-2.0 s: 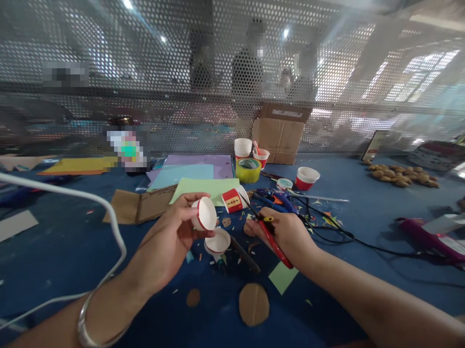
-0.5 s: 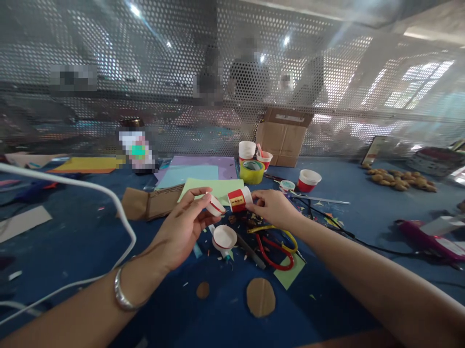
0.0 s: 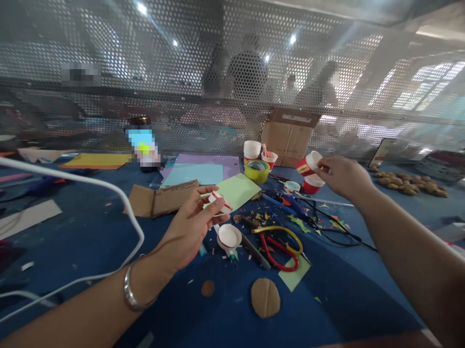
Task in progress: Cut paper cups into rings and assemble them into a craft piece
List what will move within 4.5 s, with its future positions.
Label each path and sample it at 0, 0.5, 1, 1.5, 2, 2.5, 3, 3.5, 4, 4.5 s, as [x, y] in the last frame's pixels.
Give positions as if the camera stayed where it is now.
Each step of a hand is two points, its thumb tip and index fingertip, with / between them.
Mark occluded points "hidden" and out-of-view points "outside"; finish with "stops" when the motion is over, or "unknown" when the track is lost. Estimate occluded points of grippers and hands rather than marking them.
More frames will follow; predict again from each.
cut paper cup base, white with red edge: [219, 203] [221, 204] [241, 220] [246, 227] [242, 216] [240, 222] [231, 216] [240, 219] [239, 222] [238, 228]
cut paper cup base, white with red edge: [229, 238] [229, 238] [229, 238] [228, 235] [229, 221] [234, 228] [229, 224] [238, 218] [239, 228] [239, 233]
red paper cup top with yellow label: [310, 163] [314, 180] stops
left hand: [228, 196]/[218, 190] [231, 198]/[221, 192] [243, 209]/[239, 200] [236, 248]/[237, 216] [239, 233]/[234, 201] [248, 242]/[238, 205] [246, 226]/[237, 206] [246, 232]/[238, 200] [244, 221]/[241, 215] [244, 225]/[241, 223]
right hand: [314, 169]/[314, 174] [322, 170]/[320, 173] [234, 238]/[227, 200] [240, 244]/[236, 214] [244, 227]/[235, 207] [246, 235]/[234, 219] [242, 241]/[229, 217] [248, 221]/[243, 206] [245, 229]/[242, 220] [243, 231]/[243, 227]

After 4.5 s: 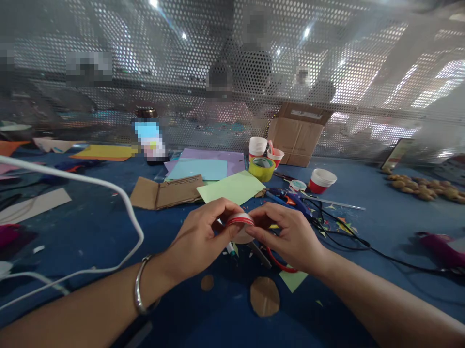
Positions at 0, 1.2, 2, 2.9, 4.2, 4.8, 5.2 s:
cut paper cup base, white with red edge: [240, 225] [222, 208] [211, 197] [247, 244] [241, 241] [247, 257] [238, 233]
cut paper cup base, white with red edge: [240, 230] [221, 211] [211, 199] [247, 247] [241, 243] [247, 260] [238, 235]
red and yellow scissors: [273, 250] [275, 243] [277, 214] [266, 217] [267, 227] [274, 241] [263, 221]
left hand: [246, 222]/[243, 220] [231, 201]/[227, 201] [221, 191]/[209, 191] [257, 238]/[243, 237] [258, 235]/[244, 236] [264, 251]/[249, 253] [252, 225]/[243, 229]
right hand: [245, 229]/[244, 224] [274, 238]/[276, 237] [260, 219]/[261, 209] [260, 209]/[252, 210] [257, 214]/[258, 215] [256, 219]/[249, 219] [265, 210]/[254, 210]

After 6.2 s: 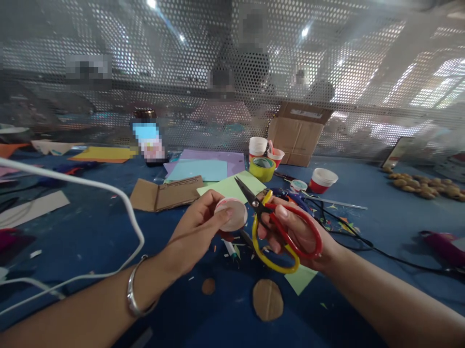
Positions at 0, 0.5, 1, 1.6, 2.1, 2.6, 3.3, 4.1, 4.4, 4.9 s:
cut paper cup base, white with red edge: [230, 214] [229, 219] [223, 217] [215, 197] [217, 205] [220, 212] [224, 211] [221, 203] [220, 199] [227, 210]
cut paper cup base, white with red edge: [230, 216] [231, 222] [226, 221] [221, 199] [223, 209] [225, 217] [230, 215] [226, 205] [226, 201] [233, 214]
red and yellow scissors: [274, 223] [273, 225] [274, 223] [272, 237] [272, 241] [273, 245] [279, 251] [279, 241] [284, 247] [283, 243]
left hand: [237, 206]/[229, 211] [251, 216]/[244, 210] [252, 222]/[238, 207] [237, 204]/[228, 183] [233, 224]/[232, 193] [239, 236]/[238, 208] [237, 224]/[241, 200] [230, 217]/[234, 190] [229, 213]/[232, 186] [234, 228]/[241, 193]
right hand: [276, 206]/[263, 216] [292, 201]/[261, 231] [278, 198]/[250, 208] [267, 222]/[246, 231] [254, 261]/[265, 250] [250, 267]/[264, 258] [248, 265]/[278, 263] [258, 270]/[275, 256] [272, 282]/[266, 261] [257, 262]/[274, 256]

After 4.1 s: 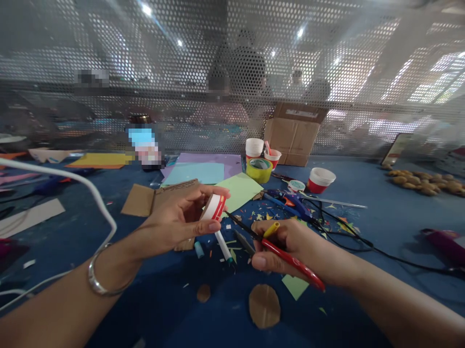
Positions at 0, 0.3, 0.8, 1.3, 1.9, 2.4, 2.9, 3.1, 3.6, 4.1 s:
cut paper cup base, white with red edge: [212, 208] [212, 204] [218, 215] [219, 217] [219, 222] [215, 218] [217, 218] [218, 220] [216, 219] [215, 215]
cut paper cup base, white with red edge: [218, 210] [218, 206] [224, 219] [225, 221] [225, 226] [221, 224] [223, 223] [224, 225] [225, 221] [223, 220]
red and yellow scissors: [272, 246] [275, 253] [275, 249] [275, 252] [277, 256] [275, 251] [276, 253] [274, 254] [272, 258] [272, 249]
left hand: [221, 223]/[227, 195] [221, 218]/[224, 190] [225, 234]/[234, 197] [223, 239]/[235, 200] [224, 243]/[236, 204] [220, 237]/[233, 201] [221, 237]/[232, 206] [223, 240]/[232, 210] [220, 233]/[230, 210] [221, 229]/[230, 203]
right hand: [248, 278]/[268, 262] [258, 293]/[258, 267] [246, 270]/[267, 262] [245, 273]/[274, 263] [243, 269]/[276, 264] [244, 268]/[278, 259] [245, 277]/[281, 261] [242, 274]/[275, 263] [245, 253]/[259, 255] [244, 254]/[271, 255]

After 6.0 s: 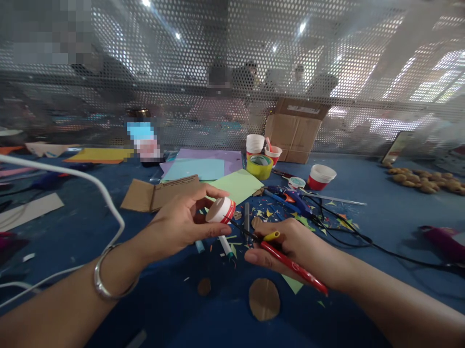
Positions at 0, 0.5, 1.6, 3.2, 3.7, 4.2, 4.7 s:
cut paper cup base, white with red edge: [220, 210] [218, 212] [230, 232] [231, 237] [231, 238] [232, 244] [233, 248]
cut paper cup base, white with red edge: [227, 214] [226, 214] [231, 238] [230, 244] [230, 246] [233, 250] [235, 254]
red and yellow scissors: [272, 250] [271, 253] [262, 244] [264, 244] [268, 242] [259, 251] [257, 254]
left hand: [232, 230]/[227, 200] [227, 225]/[230, 201] [245, 246]/[240, 253] [234, 242]/[248, 244] [236, 246]/[251, 245] [242, 249]/[235, 264] [242, 250]/[240, 268]
right hand: [243, 262]/[273, 256] [242, 254]/[264, 257] [248, 241]/[252, 238] [244, 250]/[254, 239] [243, 258]/[257, 247] [252, 253]/[248, 245] [251, 256]/[249, 247]

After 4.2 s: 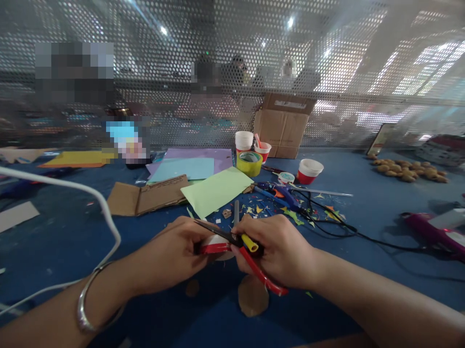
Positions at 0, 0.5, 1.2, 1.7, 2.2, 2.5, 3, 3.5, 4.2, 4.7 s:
cut paper cup base, white with red edge: [217, 244] [218, 248] [192, 203] [196, 209] [199, 212] [201, 213] [199, 210] [211, 216] stops
cut paper cup base, white with red edge: [217, 250] [219, 254] [195, 210] [199, 216] [202, 219] [203, 220] [201, 217] [211, 223] stops
red and yellow scissors: [243, 249] [242, 252] [246, 240] [246, 244] [246, 246] [246, 245] [254, 241] [251, 229] [247, 233] [249, 229]
left hand: [226, 249]/[220, 264] [227, 250]/[226, 268] [197, 207]/[206, 185] [189, 212]/[210, 177] [189, 213]/[215, 182] [185, 213]/[212, 185] [198, 209]/[218, 191] [223, 224]/[227, 219] stops
right hand: [236, 251]/[233, 243] [235, 255]/[234, 246] [222, 246]/[244, 242] [218, 258]/[246, 244] [223, 245]/[247, 246] [232, 239]/[246, 245] [226, 242]/[255, 248] [230, 235]/[248, 226] [226, 241]/[244, 224] [230, 233]/[244, 221]

